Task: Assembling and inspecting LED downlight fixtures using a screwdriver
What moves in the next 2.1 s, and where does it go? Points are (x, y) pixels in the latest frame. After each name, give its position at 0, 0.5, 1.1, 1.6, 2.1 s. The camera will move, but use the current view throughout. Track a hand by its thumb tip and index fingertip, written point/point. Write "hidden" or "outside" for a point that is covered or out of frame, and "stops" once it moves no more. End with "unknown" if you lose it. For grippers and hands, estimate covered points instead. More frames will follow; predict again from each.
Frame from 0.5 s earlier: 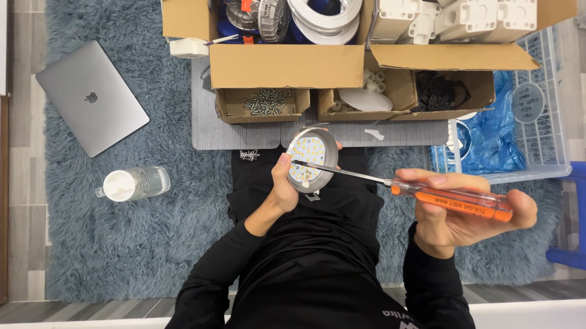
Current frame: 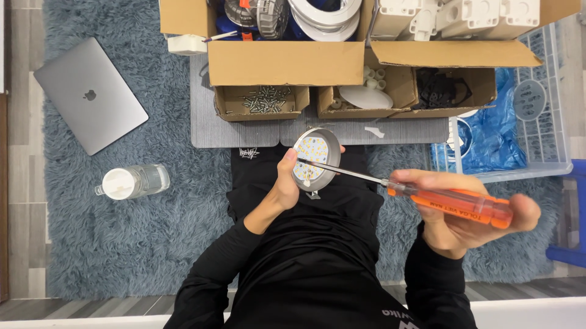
round gray LED downlight fixture: (315, 160) (314, 159) (294, 151) (295, 151) (309, 154)
orange-handled screwdriver: (417, 193) (415, 192) (408, 183) (407, 184) (429, 186)
left hand: (294, 150)/(334, 143) (291, 149)/(332, 142) (264, 142)/(313, 131) (266, 143)/(313, 132) (291, 148)/(321, 125)
right hand: (484, 203)/(457, 206) (455, 199)/(478, 197) (422, 191)/(502, 184) (419, 196)/(500, 185) (441, 197)/(543, 179)

